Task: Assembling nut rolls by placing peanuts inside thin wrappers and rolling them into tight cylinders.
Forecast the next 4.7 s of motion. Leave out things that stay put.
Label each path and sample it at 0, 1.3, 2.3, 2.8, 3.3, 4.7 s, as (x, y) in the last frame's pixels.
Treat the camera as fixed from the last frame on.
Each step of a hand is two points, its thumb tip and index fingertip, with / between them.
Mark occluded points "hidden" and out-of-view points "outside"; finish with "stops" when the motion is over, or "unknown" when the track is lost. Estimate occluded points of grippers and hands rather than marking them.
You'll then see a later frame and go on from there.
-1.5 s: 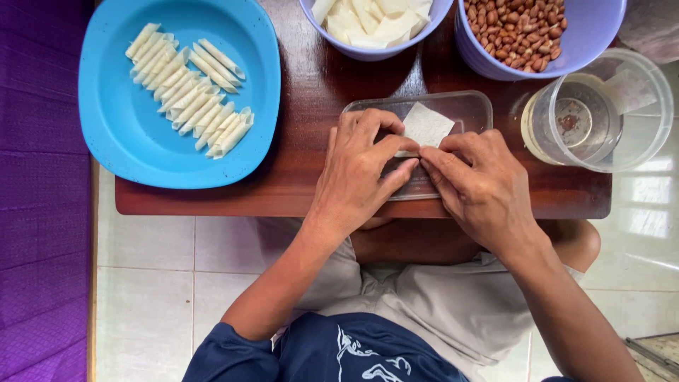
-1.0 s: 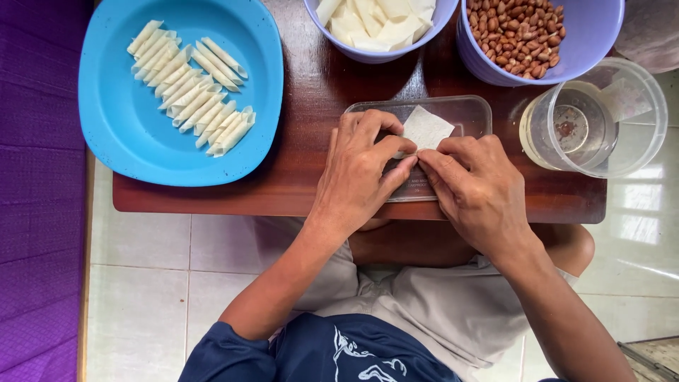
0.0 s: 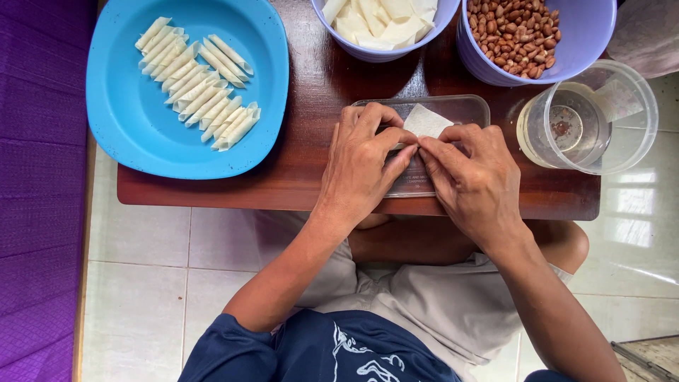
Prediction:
thin white wrapper: (424, 125) (425, 122) (424, 119) (441, 145) (454, 145) (434, 165)
left hand: (411, 150)/(410, 141) (413, 144)/(413, 136) (429, 146)/(420, 105) (438, 149)/(440, 136) (457, 157)/(449, 145) (443, 200)/(450, 137)
right hand: (428, 150)/(422, 137) (429, 140)/(425, 128) (432, 122)/(431, 122) (446, 139)/(432, 150) (457, 158)/(442, 151) (439, 182)/(409, 177)

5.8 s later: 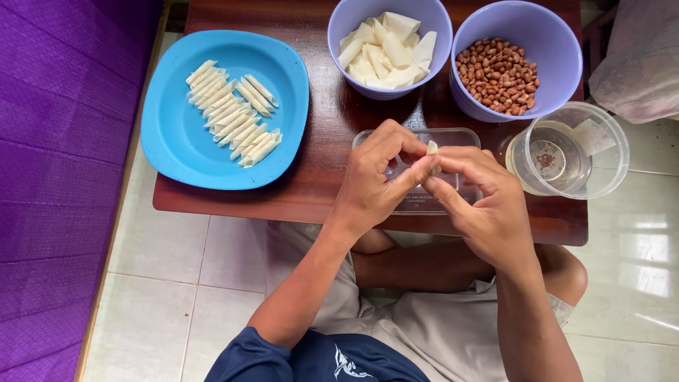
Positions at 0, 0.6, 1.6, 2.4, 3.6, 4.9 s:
thin white wrapper: (433, 155) (448, 157) (472, 167) (473, 156) (448, 144) (477, 154)
left hand: (436, 161)/(431, 156) (443, 144)/(450, 141) (449, 167)/(454, 162) (421, 160)/(423, 147) (430, 158)/(433, 146) (408, 168)/(409, 160)
right hand: (423, 180)/(421, 163) (441, 165)/(427, 159) (460, 172)/(444, 159) (467, 165)/(445, 157) (434, 162)/(433, 152) (473, 160)/(470, 159)

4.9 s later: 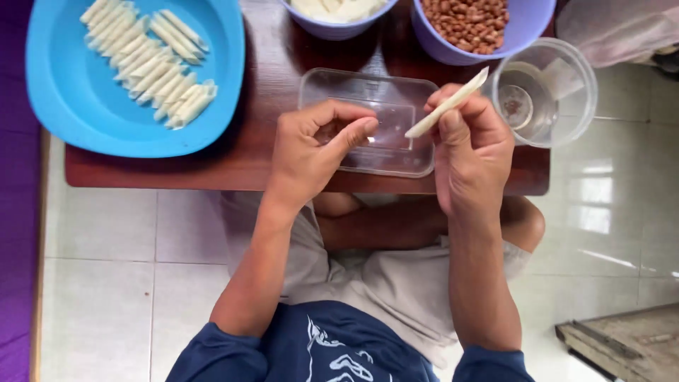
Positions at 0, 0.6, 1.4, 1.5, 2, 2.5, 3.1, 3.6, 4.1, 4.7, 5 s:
thin white wrapper: (448, 104) (361, 105) (167, 4) (165, 8) (154, 13) stops
left hand: (373, 125)/(373, 116) (294, 135)/(306, 124) (124, 29)/(131, 15) (125, 31)/(133, 18) (114, 31)/(114, 17) outside outside outside outside outside outside
right hand: (443, 112)/(440, 112) (369, 118)/(369, 109) (195, 10)/(195, 12) (192, 13)/(194, 15) outside/(186, 2) outside outside outside outside outside outside

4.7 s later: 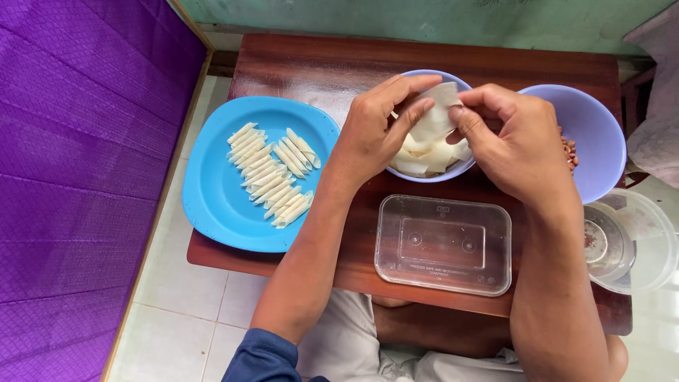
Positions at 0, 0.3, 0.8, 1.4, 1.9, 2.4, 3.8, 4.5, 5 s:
thin white wrapper: (435, 112) (437, 114) (449, 105) (438, 129) (414, 131) stops
thin white wrapper: hidden hidden hidden hidden hidden hidden (419, 197) (468, 221) (465, 230)
left hand: (430, 108)/(437, 81) (430, 99)/(436, 76) (436, 108)/(435, 105) (298, 138)/(303, 127) (287, 139)/(291, 129) (281, 124)/(283, 124) (412, 208)/(415, 199) (452, 233)/(457, 213) (447, 232)/(453, 225)
right hand: (456, 116)/(450, 107) (451, 102)/(449, 97) (461, 89)/(466, 86) (455, 114)/(434, 104) (411, 114)/(412, 89) (308, 143)/(312, 138) (433, 207)/(436, 193) (478, 233)/(476, 223) (461, 251)/(464, 225)

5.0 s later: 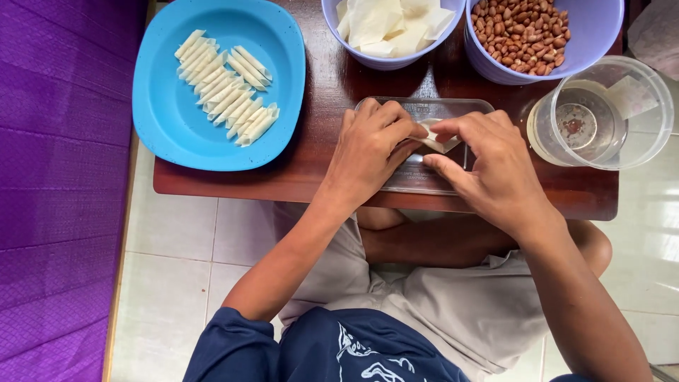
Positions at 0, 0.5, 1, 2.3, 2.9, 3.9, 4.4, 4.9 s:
left hand: (416, 144)/(422, 135) (419, 155)/(420, 148) (420, 160)/(418, 150) (412, 160)/(416, 157) (416, 161)/(410, 158) (416, 158)/(409, 153) stops
right hand: (430, 163)/(432, 132) (444, 153)/(440, 138) (437, 156)/(432, 148) (426, 166)/(426, 159) (423, 161)/(427, 160) (430, 156)/(431, 154) (426, 155)/(426, 154) (425, 155)/(425, 154)

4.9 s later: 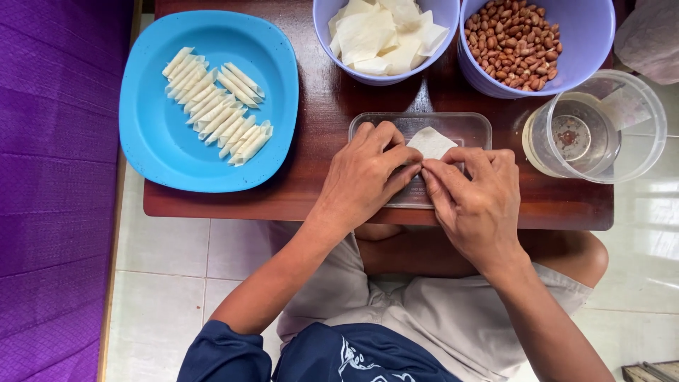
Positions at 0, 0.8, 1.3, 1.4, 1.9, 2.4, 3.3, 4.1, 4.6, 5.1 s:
thin white wrapper: (429, 145) (428, 145) (427, 141) (427, 141) (427, 138) (426, 138) (410, 133) (442, 123) (442, 151) (431, 139)
left hand: (416, 166)/(412, 161) (413, 164)/(408, 160) (414, 158)/(407, 156) (415, 156)/(409, 154) (415, 154)/(409, 148) (412, 149)/(405, 146) (404, 153)/(398, 115) (436, 148)/(433, 139) (439, 163)/(443, 135) (443, 153)/(432, 139)
right hand: (424, 166)/(425, 165) (424, 164)/(425, 164) (424, 156)/(429, 156) (425, 157)/(429, 157) (425, 153)/(425, 150) (425, 149)/(424, 145) (413, 133)/(416, 129) (449, 136)/(439, 135) (445, 138)/(435, 160) (444, 159)/(436, 141)

